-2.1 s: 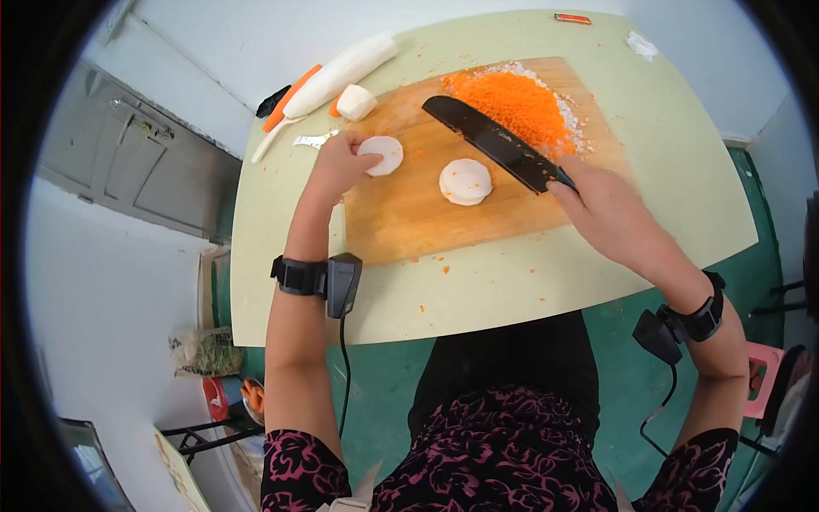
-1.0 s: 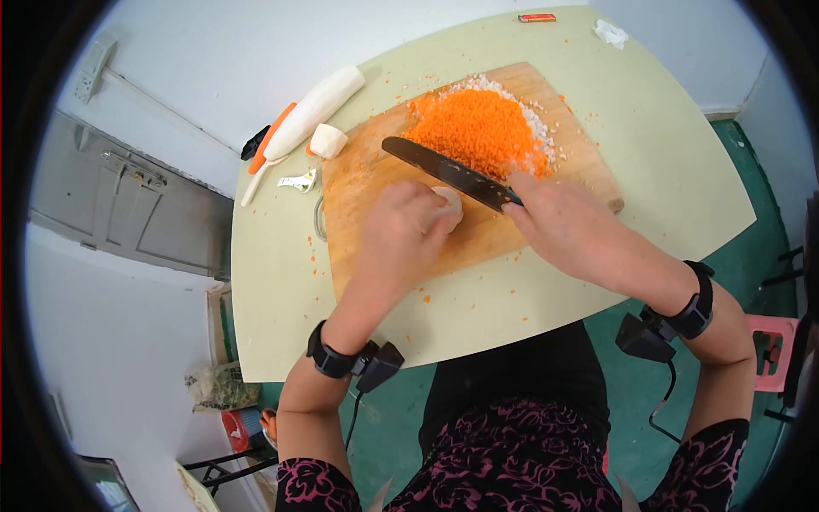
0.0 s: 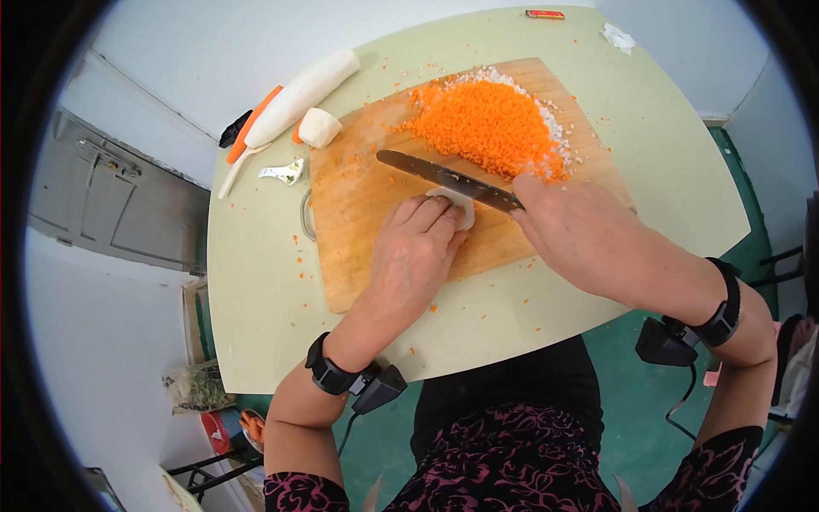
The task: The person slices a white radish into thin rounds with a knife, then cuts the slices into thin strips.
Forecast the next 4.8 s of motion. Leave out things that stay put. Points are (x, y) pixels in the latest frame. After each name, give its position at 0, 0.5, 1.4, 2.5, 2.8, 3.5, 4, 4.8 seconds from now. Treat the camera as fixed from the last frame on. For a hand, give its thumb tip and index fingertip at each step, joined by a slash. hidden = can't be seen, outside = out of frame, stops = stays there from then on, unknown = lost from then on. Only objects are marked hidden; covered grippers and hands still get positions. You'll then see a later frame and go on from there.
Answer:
black kitchen knife: (452, 180) (447, 177) (442, 171) (436, 177) (423, 174) (423, 177) (434, 180) (432, 177)
right hand: (529, 219)/(543, 213) (534, 213)/(538, 210) (530, 205)/(535, 202) (518, 210)/(524, 207) (493, 209)/(502, 203) (500, 210)/(506, 204) (511, 211)/(521, 207) (510, 208)/(520, 208)

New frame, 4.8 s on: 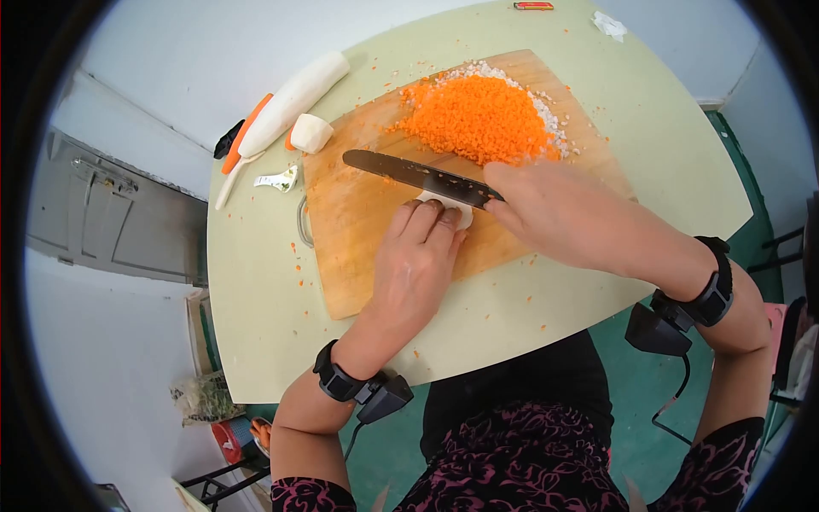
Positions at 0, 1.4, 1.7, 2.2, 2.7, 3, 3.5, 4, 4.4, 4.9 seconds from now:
right hand: (507, 205)/(517, 204) (503, 208)/(514, 202) (481, 208)/(494, 199) (504, 206)/(516, 205) (483, 203)/(492, 199) (503, 205)/(512, 200) (493, 212)/(498, 207) (493, 217)/(507, 207) (506, 208)/(515, 204) (510, 216)/(518, 212)

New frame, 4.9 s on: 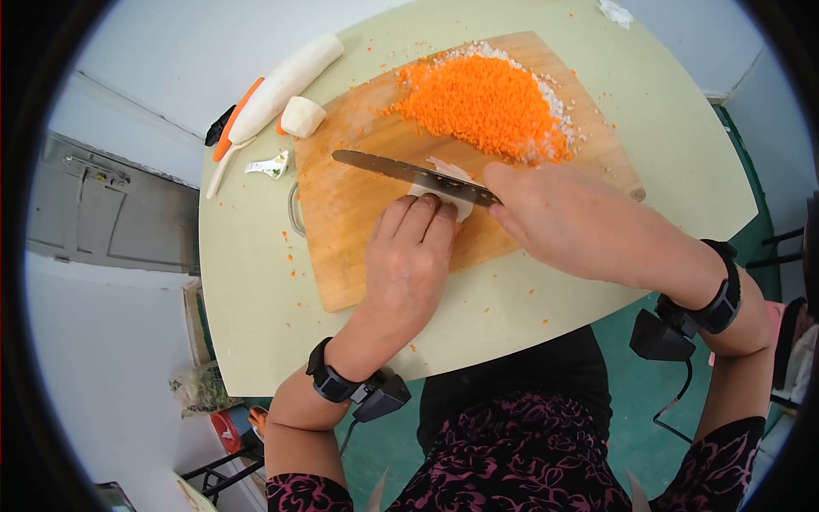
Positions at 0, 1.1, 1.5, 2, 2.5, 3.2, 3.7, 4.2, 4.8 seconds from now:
black kitchen knife: (418, 177) (411, 177) (407, 162) (417, 180) (404, 174) (416, 180) (414, 177) (416, 172) (421, 179)
right hand: (514, 206)/(522, 202) (497, 206)/(506, 204) (495, 195)/(505, 189) (510, 208)/(516, 207) (483, 202)/(488, 196) (508, 211)/(513, 204) (502, 212)/(504, 204) (503, 201)/(514, 198) (505, 204)/(507, 204)

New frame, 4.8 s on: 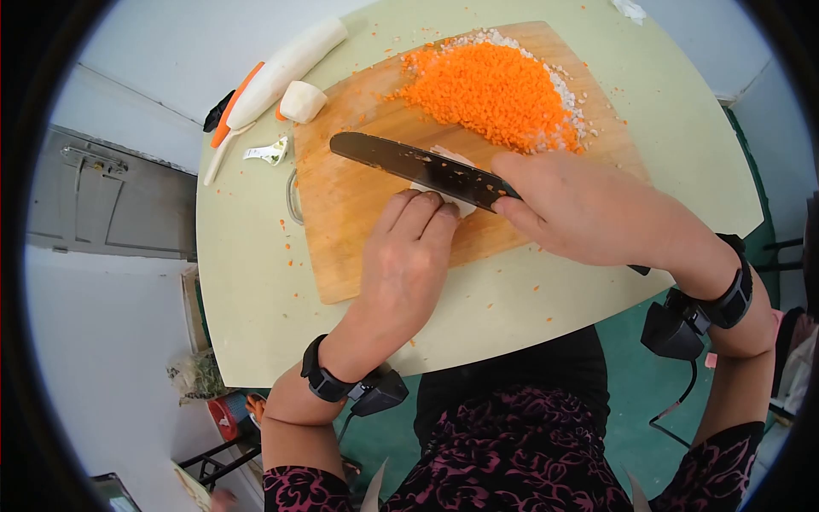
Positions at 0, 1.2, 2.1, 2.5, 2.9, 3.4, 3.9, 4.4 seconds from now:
black kitchen knife: (426, 169) (417, 174) (421, 181) (419, 183) (418, 185) (401, 177) (415, 182) (402, 179)
round white radish slice: (453, 201) (453, 205) (456, 168) (455, 169) (455, 169) (446, 164) (455, 168) (446, 167)
right hand: (514, 199)/(516, 199) (520, 201)/(522, 199) (516, 212)/(523, 206) (525, 216)/(519, 203) (523, 222)/(521, 210) (487, 211)/(494, 208) (517, 216)/(522, 209) (493, 213)/(496, 205)

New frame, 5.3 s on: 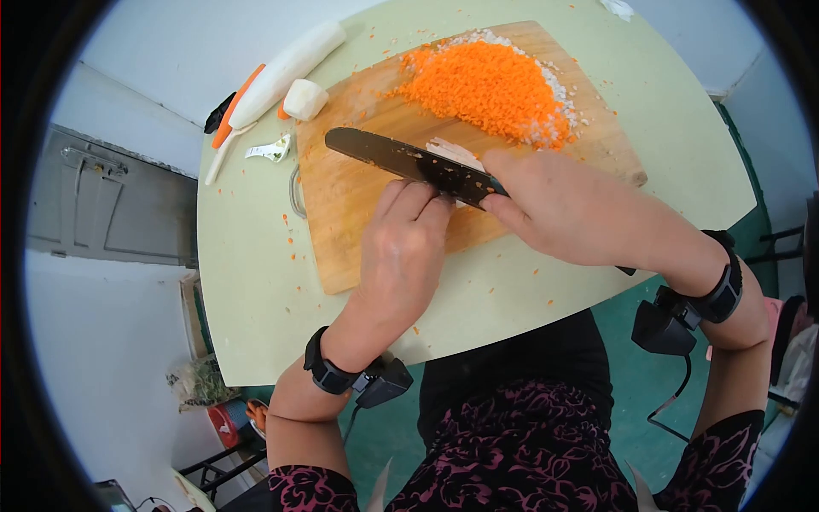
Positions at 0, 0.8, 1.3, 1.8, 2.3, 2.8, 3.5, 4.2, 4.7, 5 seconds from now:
round white radish slice: (454, 154) (448, 149) (441, 186) (458, 157) (459, 160) (453, 158) (451, 199) (457, 157) (451, 151) (450, 204)
right hand: (502, 194)/(506, 188) (478, 190)/(491, 174) (502, 190)/(521, 178) (504, 213)/(519, 202) (497, 220)/(517, 206) (507, 209)/(510, 206) (503, 204)/(523, 193) (495, 212)/(515, 199) (497, 207)/(518, 198) (494, 195)/(520, 191)

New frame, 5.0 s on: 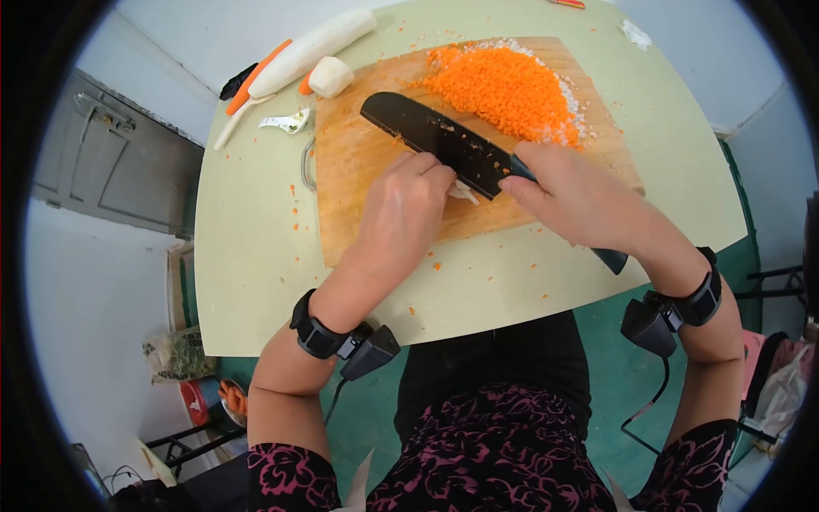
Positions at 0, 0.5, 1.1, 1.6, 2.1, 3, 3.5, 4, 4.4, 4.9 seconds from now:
black kitchen knife: (444, 141) (439, 142) (435, 143) (445, 143) (426, 143) (430, 155) (437, 148) (429, 148) (420, 147) (433, 159)
round white radish slice: (462, 191) (472, 140) (471, 140) (476, 140) (467, 139) (474, 146) (475, 142) (470, 143) (461, 141) (477, 147)
left hand: (440, 188)/(445, 178) (439, 188)/(444, 179) (443, 190)/(445, 181) (441, 193)/(444, 185) (441, 193)/(446, 185) (422, 201)/(426, 196) (425, 195)/(431, 190) (436, 197)/(439, 188) (439, 196)/(442, 189) (435, 195)/(434, 189)
right hand: (507, 184)/(530, 185) (500, 184)/(515, 178) (499, 189)/(518, 182) (500, 191)/(520, 185) (483, 184)/(493, 173) (499, 205)/(517, 198) (501, 199)/(520, 193) (509, 194)/(516, 193) (477, 184)/(495, 178) (505, 210)/(524, 205)

